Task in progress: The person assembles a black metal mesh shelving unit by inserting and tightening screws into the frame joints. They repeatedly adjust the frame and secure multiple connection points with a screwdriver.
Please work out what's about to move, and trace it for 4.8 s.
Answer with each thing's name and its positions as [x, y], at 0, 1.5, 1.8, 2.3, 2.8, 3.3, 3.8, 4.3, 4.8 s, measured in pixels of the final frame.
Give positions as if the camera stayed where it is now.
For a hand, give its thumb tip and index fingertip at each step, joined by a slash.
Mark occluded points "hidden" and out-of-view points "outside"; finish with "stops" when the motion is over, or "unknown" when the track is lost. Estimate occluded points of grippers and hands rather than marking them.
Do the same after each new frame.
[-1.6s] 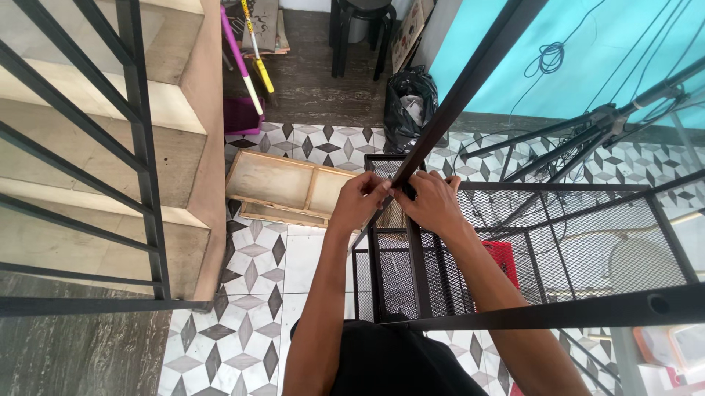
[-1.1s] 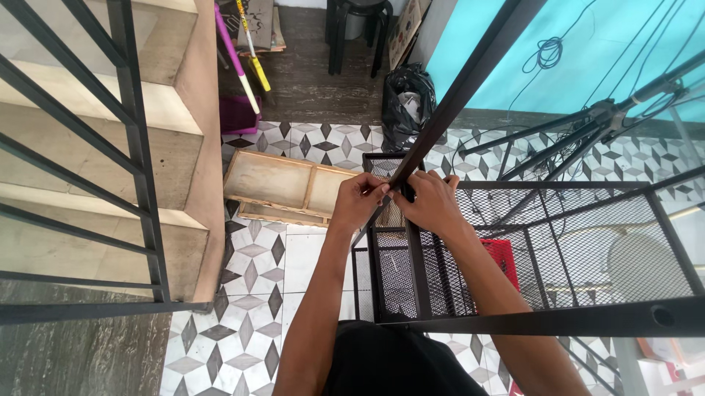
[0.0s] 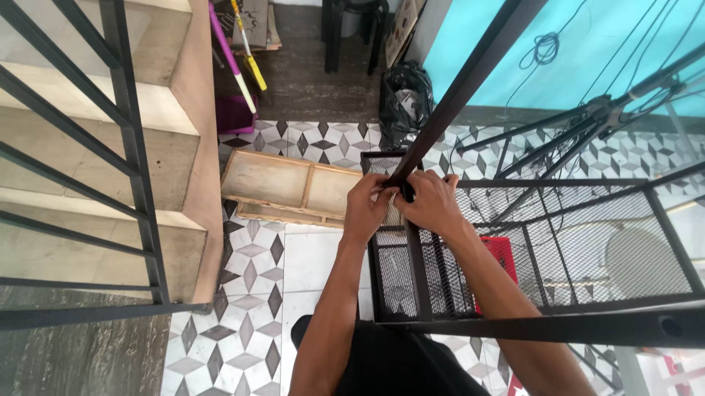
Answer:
black metal mesh shelving unit: [538, 246] [542, 253] [538, 249] [518, 239] [526, 255] stops
small silver hex key: [391, 205] [385, 199] hidden hidden hidden hidden [403, 383] [353, 289] [366, 217]
left hand: [394, 189]/[391, 179] [388, 186]/[388, 189] [390, 187]/[389, 190] [363, 213]/[367, 200] [302, 374]/[308, 365] [307, 317]/[314, 310] [346, 310]/[352, 311] [353, 287]/[360, 286] [369, 207]/[375, 202]
right hand: [398, 197]/[400, 186] [399, 202]/[407, 196] [408, 211]/[412, 181] [418, 337]/[421, 354] [385, 239]/[390, 235] [403, 270]/[413, 270] [395, 394]/[399, 390] [352, 300]/[358, 294] outside/[448, 393]

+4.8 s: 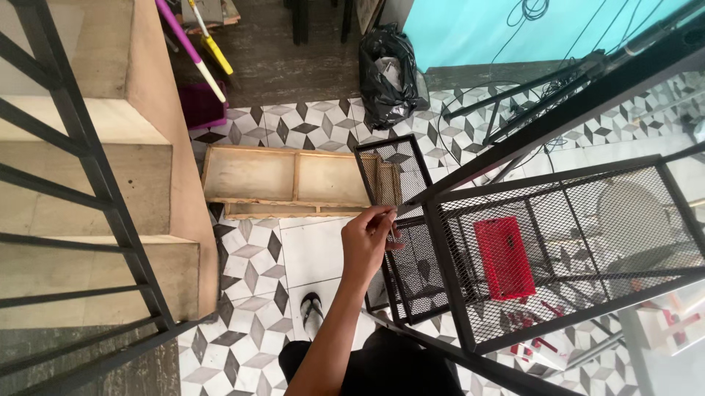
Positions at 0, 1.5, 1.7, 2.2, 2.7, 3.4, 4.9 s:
black metal mesh shelving unit: [562, 251] [563, 235] [566, 231] [570, 233] [574, 237] [569, 231] [565, 233]
small silver hex key: [392, 227] [406, 219] [408, 220] [398, 204] [402, 192] [397, 201] [395, 201]
left hand: [395, 216]/[398, 208] [404, 201]/[401, 210] [408, 205]/[406, 212] [403, 204]/[396, 198] [413, 184]/[407, 162] [395, 203]/[393, 196] [394, 203]/[390, 196]
right hand: outside/[492, 390] [575, 114]/[514, 126] [584, 124]/[524, 139] [589, 117]/[528, 134] [579, 118]/[520, 141] [578, 114]/[519, 136] [571, 116]/[515, 133]

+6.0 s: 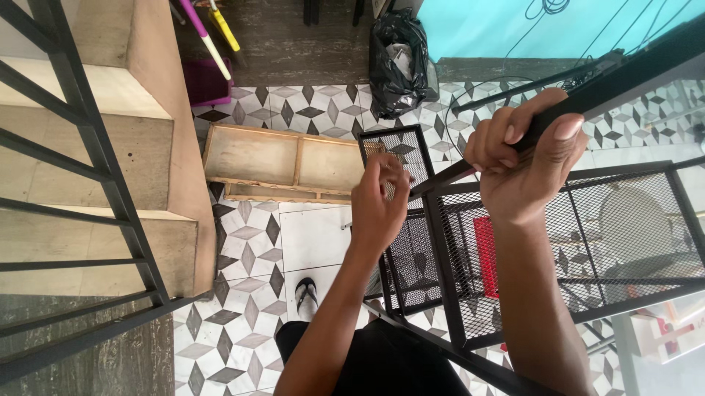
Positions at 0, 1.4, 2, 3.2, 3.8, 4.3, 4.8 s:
black metal mesh shelving unit: [568, 253] [569, 254] [571, 256] [574, 255] [580, 266] [584, 268] [579, 290]
small silver hex key: [405, 185] [410, 214] [402, 197] [397, 206] [402, 192] [404, 193] [392, 203]
left hand: [405, 174]/[399, 171] [423, 212]/[417, 209] [399, 206]/[399, 201] [415, 210]/[407, 205] [398, 191]/[402, 183] [401, 178]/[395, 175] [395, 195]/[397, 199]
right hand: [577, 127]/[517, 142] [577, 123]/[515, 142] [569, 122]/[510, 143] [573, 122]/[515, 143] [584, 127]/[524, 140] [575, 123]/[512, 143] [561, 145]/[510, 131]

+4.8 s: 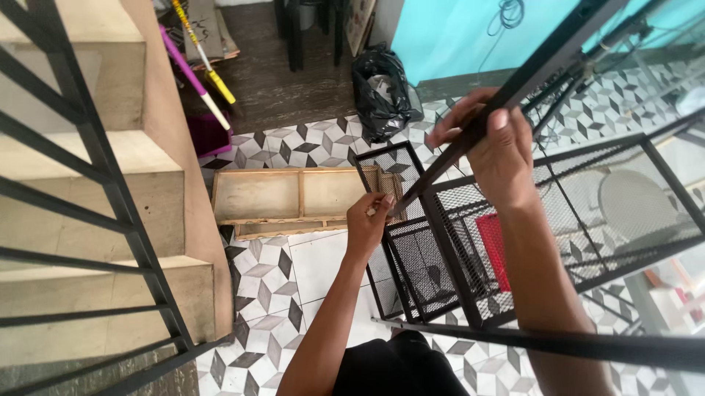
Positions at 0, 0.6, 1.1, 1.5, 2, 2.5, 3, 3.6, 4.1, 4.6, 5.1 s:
black metal mesh shelving unit: [556, 229] [560, 221] [560, 221] [560, 221] [544, 201] [524, 203] [499, 226] [500, 226] [500, 226] [500, 226] [487, 208]
small silver hex key: [391, 205] hidden hidden hidden hidden hidden hidden hidden hidden hidden [613, 139]
left hand: [392, 197]/[395, 201] [365, 321]/[367, 331] [408, 368]/[408, 379] [469, 346]/[461, 347] [500, 280]/[505, 290] [483, 290]/[476, 305] [454, 312]/[434, 298] [461, 318]/[459, 329] [668, 176]/[638, 152] [657, 125]/[653, 112] [631, 139]/[616, 132]
right hand: [500, 111]/[462, 111] [596, 291]/[589, 283] outside [497, 373]/[488, 366] [467, 280]/[463, 276] [444, 246]/[444, 235] [461, 259]/[458, 256] [553, 319]/[543, 318] [602, 266]/[590, 264] [598, 175]/[595, 170] [591, 164]/[590, 157]

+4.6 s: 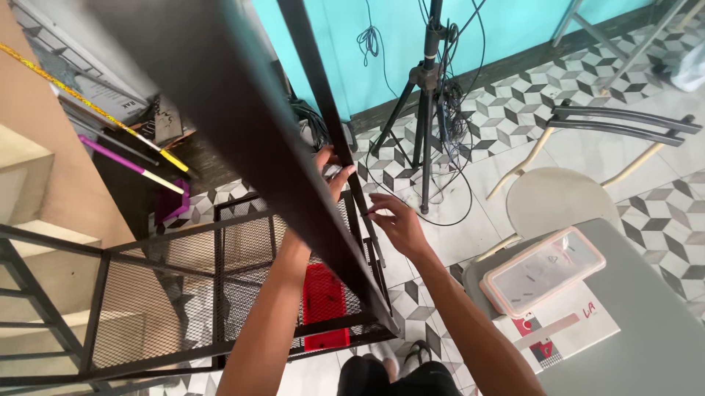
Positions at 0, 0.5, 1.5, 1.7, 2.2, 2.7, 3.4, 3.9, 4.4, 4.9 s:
black metal mesh shelving unit: [231, 291] [242, 275] [241, 283] [240, 287] [243, 284] stops
black screw: hidden [361, 199] [371, 189] [370, 189] stops
left hand: [352, 168]/[342, 155] [363, 179]/[358, 172] [365, 189]/[355, 186] [362, 191]/[351, 189] [364, 188]/[351, 188] [368, 176]/[367, 164] stops
right hand: [372, 216]/[371, 211] [363, 205]/[363, 197] [377, 191]/[377, 189] [375, 192]/[375, 190] [375, 187]/[373, 189] [377, 190]/[377, 190] [375, 189]/[371, 187] [372, 191]/[368, 184] [374, 194]/[371, 186] [367, 195]/[370, 185]

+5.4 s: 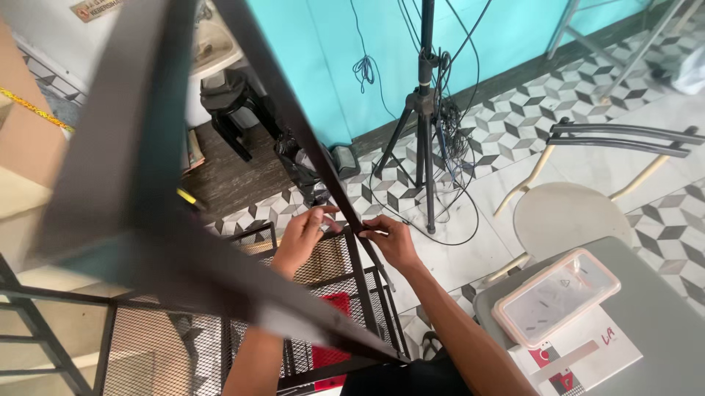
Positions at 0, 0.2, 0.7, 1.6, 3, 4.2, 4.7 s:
black metal mesh shelving unit: [237, 330] [236, 329] [226, 333] [217, 334] [234, 334] [246, 314] [244, 319]
left hand: [323, 215]/[336, 214] [325, 225]/[325, 221] [336, 225]/[341, 219] [341, 229]/[342, 229] [361, 244]/[344, 231] [343, 370]/[339, 338] [361, 362]/[359, 363]
right hand: [365, 234]/[365, 226] [380, 216]/[367, 219] [369, 229]/[367, 222] [359, 229]/[356, 227] [370, 232]/[370, 225] stops

